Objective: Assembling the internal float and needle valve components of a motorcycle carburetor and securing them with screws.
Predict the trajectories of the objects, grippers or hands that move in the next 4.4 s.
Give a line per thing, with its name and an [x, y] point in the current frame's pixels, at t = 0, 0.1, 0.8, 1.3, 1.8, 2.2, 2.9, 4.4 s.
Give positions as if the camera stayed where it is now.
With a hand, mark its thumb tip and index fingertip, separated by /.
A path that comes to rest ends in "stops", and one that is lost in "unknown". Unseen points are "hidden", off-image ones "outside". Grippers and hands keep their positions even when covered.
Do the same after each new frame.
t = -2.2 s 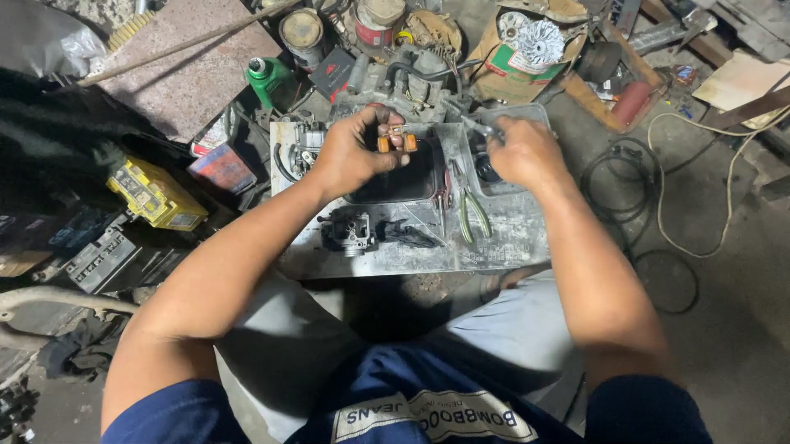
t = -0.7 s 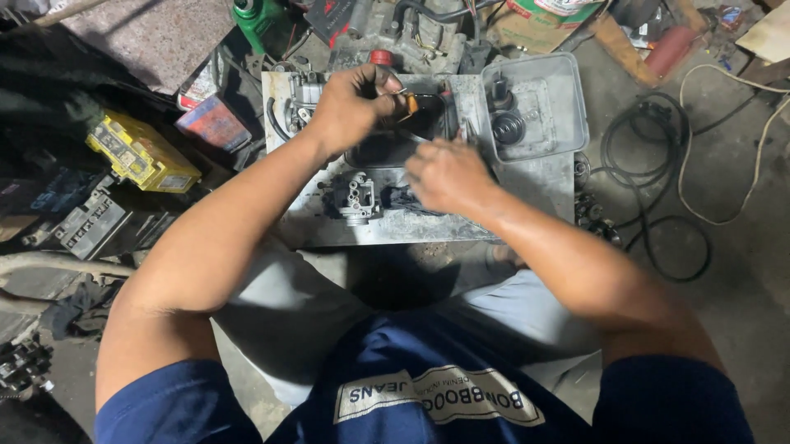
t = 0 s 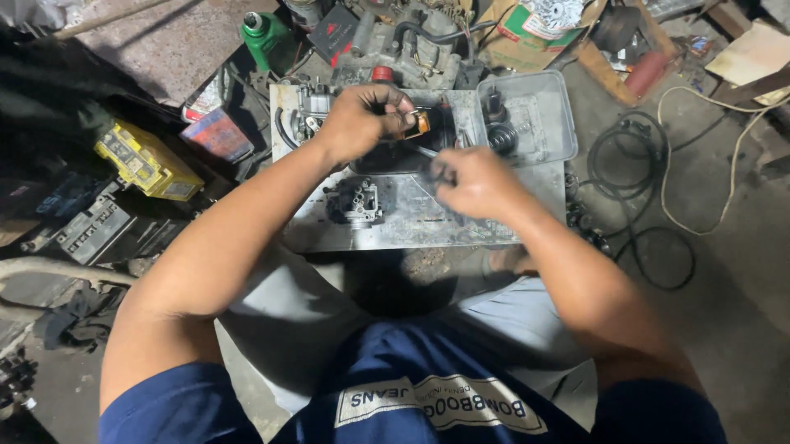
orange carburetor float: [418, 123] [419, 125] [435, 145] [442, 143] [445, 136] [442, 146] [446, 127] [442, 117]
dark cleaning rag: [442, 176] [461, 159] [451, 142] [460, 138] [474, 132] [458, 142] [458, 128] [454, 121]
left hand: [409, 123]/[408, 115] [417, 125]/[414, 111] [434, 143]/[432, 129] [440, 144]/[438, 128] [437, 137]/[435, 121] [439, 144]/[436, 128] [427, 130]/[427, 111] [432, 131]/[435, 83]
right hand: [446, 189]/[438, 173] [460, 172]/[458, 156] [451, 136]/[460, 125] [458, 123]/[467, 117] [475, 111]/[483, 107] [456, 124]/[467, 118] [463, 127]/[472, 110] [455, 137]/[467, 121]

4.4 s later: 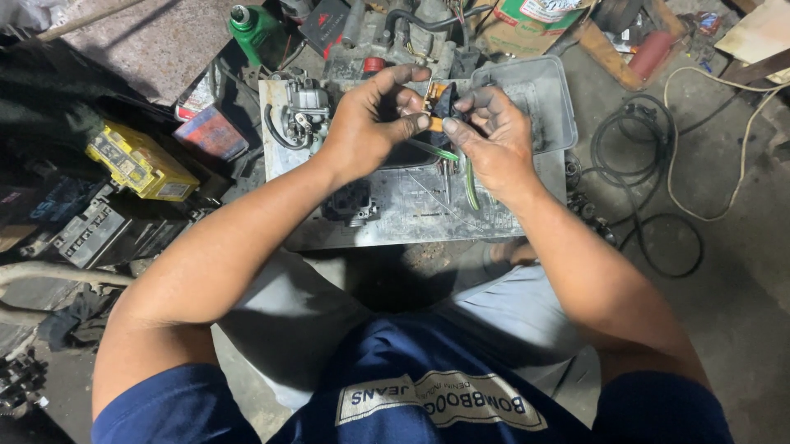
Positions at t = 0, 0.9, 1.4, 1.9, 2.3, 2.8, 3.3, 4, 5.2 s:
orange carburetor float: [434, 110] [431, 113] [427, 107] [424, 103] [433, 125] [422, 134] [380, 147] [386, 132] [360, 173]
dark cleaning rag: [446, 113] [446, 111] [440, 116] [449, 124] [452, 114] [443, 183] [444, 188] [476, 192] [476, 192]
left hand: [424, 124]/[426, 74] [423, 125]/[434, 87] [418, 121]/[429, 83] [414, 113]/[424, 77] [426, 130]/[440, 96] [419, 142]/[426, 114] [382, 164]/[379, 148] [387, 142]/[379, 125] [346, 193]/[347, 155]
right hand: [449, 130]/[461, 113] [446, 132]/[459, 115] [446, 139]/[452, 117] [454, 139]/[448, 122] [453, 127]/[459, 103] [447, 189]/[436, 175] [434, 171]/[424, 140] [377, 156]/[395, 125] [384, 163]/[369, 152]

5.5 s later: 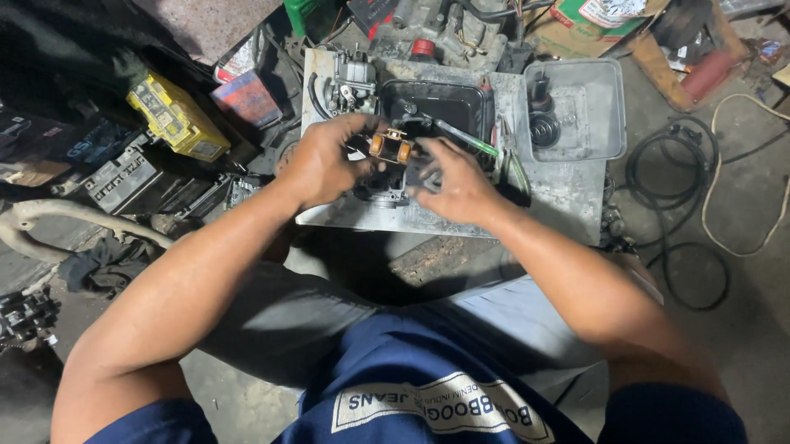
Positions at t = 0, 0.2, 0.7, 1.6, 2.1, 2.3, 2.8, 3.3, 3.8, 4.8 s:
orange carburetor float: [390, 148] [387, 158] [396, 173] [459, 173] [441, 170] [442, 175] stops
open silver carburetor body: [386, 186] [390, 186] [398, 193] [450, 197] [446, 174] [443, 177] stops
left hand: [375, 166]/[383, 128] [374, 177]/[378, 142] [388, 192]/[389, 158] [449, 190]/[454, 156] [436, 188]/[432, 151] [437, 194]/[430, 157] [434, 197]/[434, 160] [433, 193]/[435, 160] stops
right hand: [416, 194]/[417, 143] [400, 210]/[408, 147] [392, 218]/[401, 151] [451, 217]/[458, 164] [450, 202]/[467, 143] [450, 200]/[462, 157] [448, 189]/[462, 161] [448, 188]/[461, 162] [450, 187]/[458, 166] [452, 187]/[456, 171]

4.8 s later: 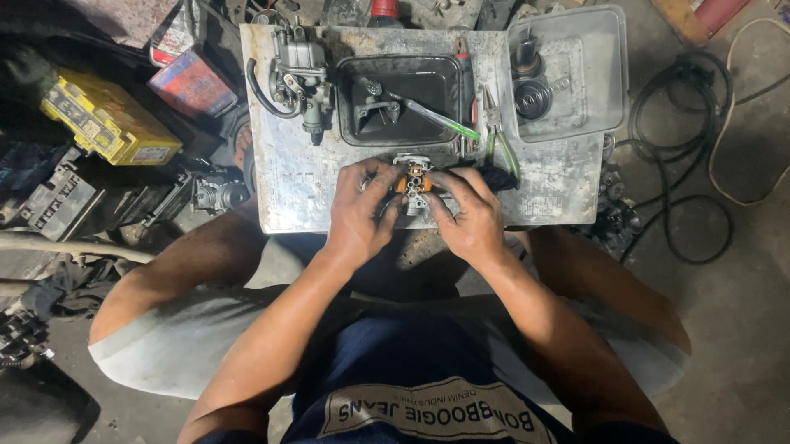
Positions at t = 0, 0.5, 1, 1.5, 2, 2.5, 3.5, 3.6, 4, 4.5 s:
left hand: [404, 194]/[405, 168] [404, 193]/[409, 174] [408, 192]/[411, 169] [406, 179]/[397, 158] [414, 174]/[404, 160] stops

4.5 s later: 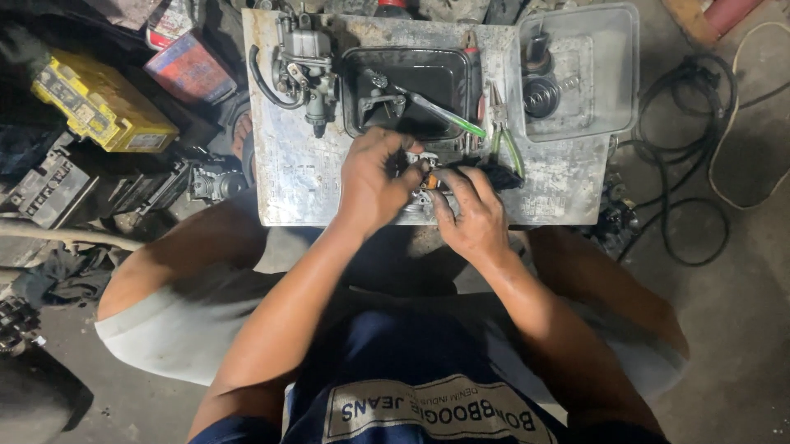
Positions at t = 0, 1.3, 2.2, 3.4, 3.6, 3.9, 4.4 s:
red and black screwdriver: [473, 59] [473, 59] [473, 59] hidden hidden [469, 39] [486, 44]
left hand: [422, 171]/[418, 153] [420, 173]/[424, 161] [419, 179]/[418, 173] [420, 183]/[415, 165] stops
right hand: [433, 189]/[435, 172] [435, 192]/[439, 172] [493, 151]/[497, 140] [476, 71]/[469, 43] [482, 87]/[472, 35] [485, 87]/[478, 37] [473, 73]/[495, 39]

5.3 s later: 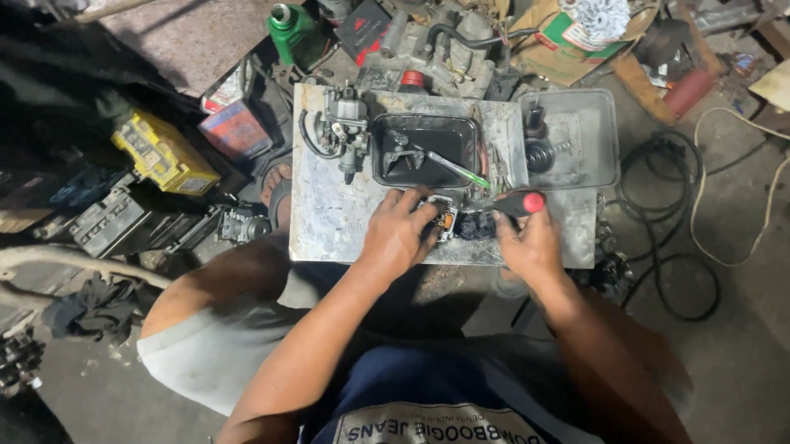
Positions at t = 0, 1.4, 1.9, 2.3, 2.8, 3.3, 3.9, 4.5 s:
left hand: [437, 228]/[435, 214] [438, 230]/[442, 211] [438, 233]/[443, 214] [438, 232]/[443, 212] [441, 230]/[446, 210] [439, 240]/[443, 205] [430, 213]/[434, 200] [427, 236]/[438, 206]
right hand: [497, 217]/[506, 203] [476, 208]/[485, 191] [464, 204]/[543, 167] [497, 205]/[529, 165] [489, 211]/[518, 171] [500, 208]/[534, 169] stops

